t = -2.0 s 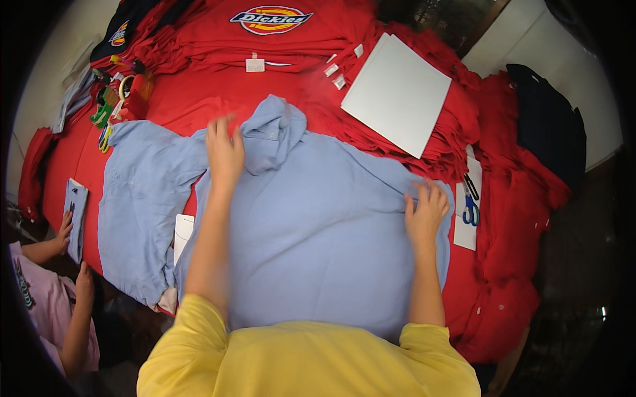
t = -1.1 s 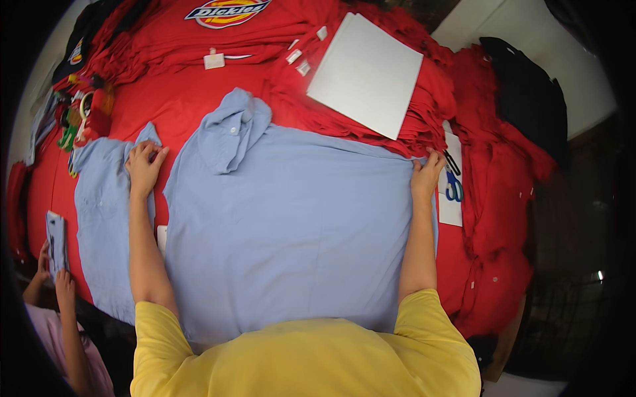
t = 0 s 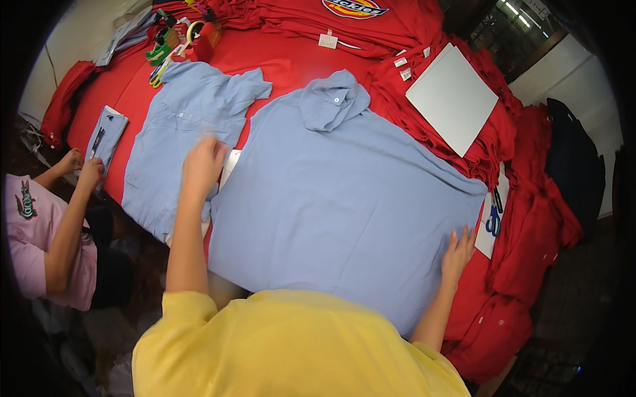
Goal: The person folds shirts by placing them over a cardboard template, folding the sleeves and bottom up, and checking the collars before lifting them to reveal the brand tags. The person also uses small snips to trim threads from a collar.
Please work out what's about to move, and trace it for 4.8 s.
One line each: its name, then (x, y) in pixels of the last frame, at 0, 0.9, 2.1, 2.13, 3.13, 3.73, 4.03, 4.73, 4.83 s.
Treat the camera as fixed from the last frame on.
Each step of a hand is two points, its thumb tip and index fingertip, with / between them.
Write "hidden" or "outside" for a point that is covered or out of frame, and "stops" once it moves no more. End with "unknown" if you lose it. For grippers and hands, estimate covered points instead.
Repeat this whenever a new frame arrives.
light blue long-sleeved shirt: (348, 208) (333, 222) (292, 196) (288, 203) (288, 203) (344, 215) (353, 215) (343, 210) (343, 206)
left hand: (226, 148)/(217, 150) (237, 195)/(238, 192) (234, 194)/(219, 189) (233, 199)/(218, 191) (206, 148)/(206, 133) (254, 143)/(262, 124) (272, 146)/(278, 131) (297, 125)/(295, 106) (287, 129)/(286, 111)
right hand: (454, 234)/(467, 226) (233, 219)/(247, 181) (254, 196)/(245, 186) (260, 177)/(250, 166) (384, 200)/(384, 195) (438, 297)/(449, 292) (446, 270)/(454, 261) (447, 189)/(462, 186) (449, 194)/(462, 189)

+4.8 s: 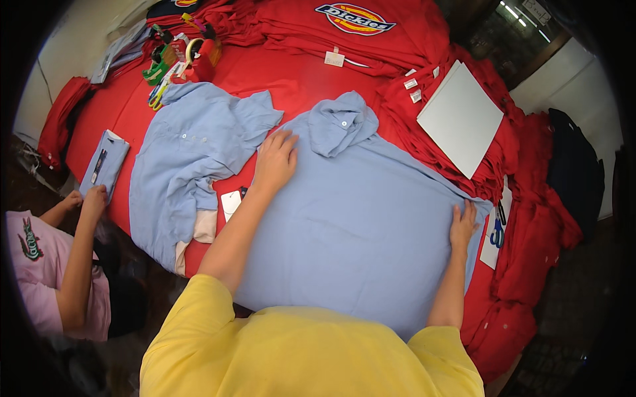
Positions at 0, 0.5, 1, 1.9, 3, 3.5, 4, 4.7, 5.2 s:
light blue long-sleeved shirt: (356, 228) (350, 248) (352, 267) (331, 275) stops
cardboard template sheet: (460, 118) (460, 118) (460, 118) (460, 118) (465, 111) (467, 98) (296, 215) (291, 213) (290, 211)
left hand: (298, 154)/(296, 136) (225, 241)/(214, 235) (231, 271)/(226, 262) (287, 199)/(282, 174) (288, 205)/(281, 179) (275, 158)/(277, 144) (229, 233)/(227, 219) (287, 247)/(288, 229) (290, 247)/(285, 221)
right hand: (456, 209)/(467, 203) (457, 310)/(465, 311) (436, 334)/(440, 332) (436, 259)/(451, 252) (424, 108)/(446, 101) (470, 107)/(468, 95) (354, 198)/(347, 189) (348, 183)/(344, 173) (347, 183)/(345, 176)

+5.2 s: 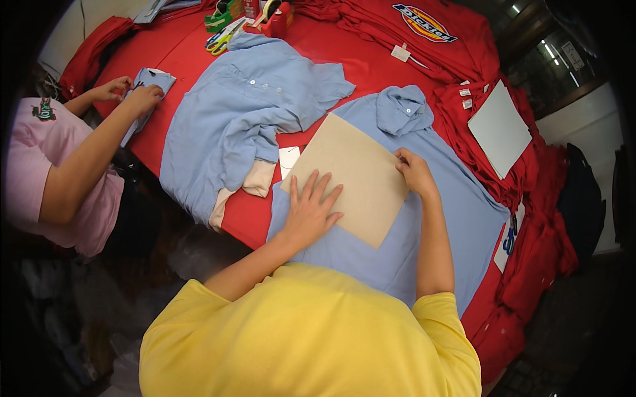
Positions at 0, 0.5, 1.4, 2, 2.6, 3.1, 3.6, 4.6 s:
light blue long-sleeved shirt: (399, 238) (399, 238) (399, 238) (399, 238) (399, 238) (417, 221) (436, 203) (422, 246)
cardboard template sheet: (347, 179) (349, 179) (349, 179) (356, 178) (361, 178) (359, 167) stops
left hand: (339, 214)/(341, 187) (333, 216)/(335, 189) (349, 193)/(345, 164) (349, 191)/(343, 161) (349, 191)/(344, 161) (347, 193)/(341, 161) (341, 204)/(335, 165) (310, 182)/(341, 170)
right hand: (398, 165)/(396, 158) (396, 167)/(392, 157) (396, 166)/(392, 154) (411, 206)/(413, 193) (395, 212)/(407, 197) (403, 144)/(397, 126) (414, 140)/(406, 124) (447, 201)/(442, 183)

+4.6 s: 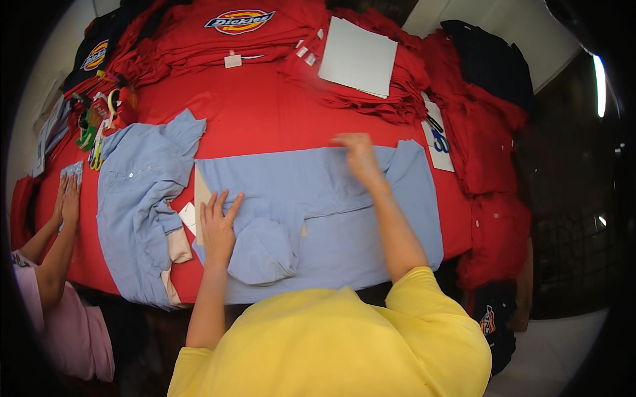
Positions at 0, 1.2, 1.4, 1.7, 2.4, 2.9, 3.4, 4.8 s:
light blue long-sleeved shirt: (333, 213) (340, 218) (337, 218) (324, 218) (309, 217) (288, 236) (311, 225) (310, 221)
left hand: (222, 221)/(237, 195) (224, 224)/(233, 213) (212, 226)/(231, 212) (217, 231)/(237, 213) (228, 224)/(248, 209) (236, 221)/(242, 207) (247, 221)/(239, 190) (231, 225)/(236, 196)
right hand: (349, 154)/(333, 143) (424, 164)/(431, 164) (430, 154)/(434, 157) (414, 168)/(419, 160) (270, 262)/(261, 250) (357, 276)/(355, 267) (368, 186)/(383, 177) (307, 298)/(304, 291)

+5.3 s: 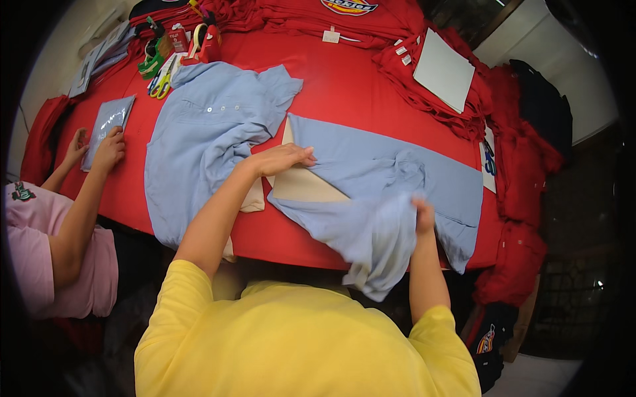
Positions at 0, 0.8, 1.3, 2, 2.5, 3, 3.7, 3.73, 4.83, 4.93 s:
light blue long-sleeved shirt: (383, 194) (375, 172) (380, 177) (380, 179) (371, 180) (374, 173) (375, 164) (375, 162) (386, 174) (384, 176)
left hand: (312, 155)/(311, 165) (305, 163)/(304, 147) (310, 151)/(305, 144) (294, 143)/(289, 140) (306, 146)/(298, 144) (304, 148)/(298, 141) (307, 164)/(300, 146) (305, 163)/(300, 147) (289, 160)/(298, 158) (288, 160)/(297, 161)
right hand: (416, 200)/(391, 192) (332, 193)/(340, 171) (437, 250)/(446, 239) (474, 173)/(477, 177) (471, 198)/(477, 194) (400, 95)/(391, 80) (416, 73)/(409, 62) (430, 86)/(424, 74) (430, 202)/(423, 190) (433, 201)/(426, 190)

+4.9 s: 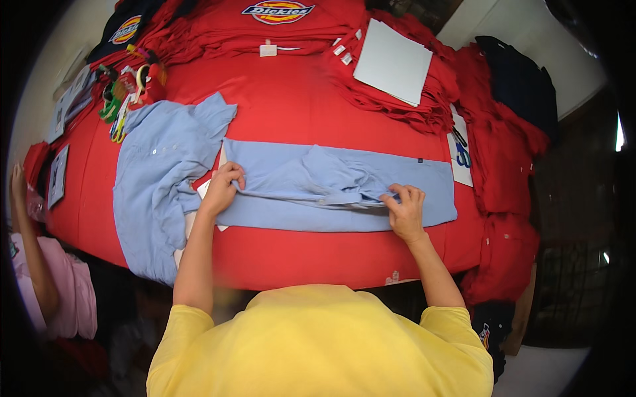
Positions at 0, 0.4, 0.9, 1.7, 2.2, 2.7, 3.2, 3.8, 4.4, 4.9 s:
light blue long-sleeved shirt: (333, 189) (336, 188) (336, 188) (333, 188) (331, 189) (330, 186) (304, 185) (299, 186) (317, 195) (306, 178)
left hand: (233, 187)/(241, 186) (295, 183)/(296, 171) (293, 162)/(290, 149) (246, 133)/(246, 138) (315, 247)/(309, 239) (364, 191)/(355, 167) (345, 186)/(331, 150) (340, 194)/(334, 166) (356, 147)/(350, 144) (348, 196)/(348, 175)
right hand: (391, 209)/(380, 199) (430, 180)/(433, 169) unknown

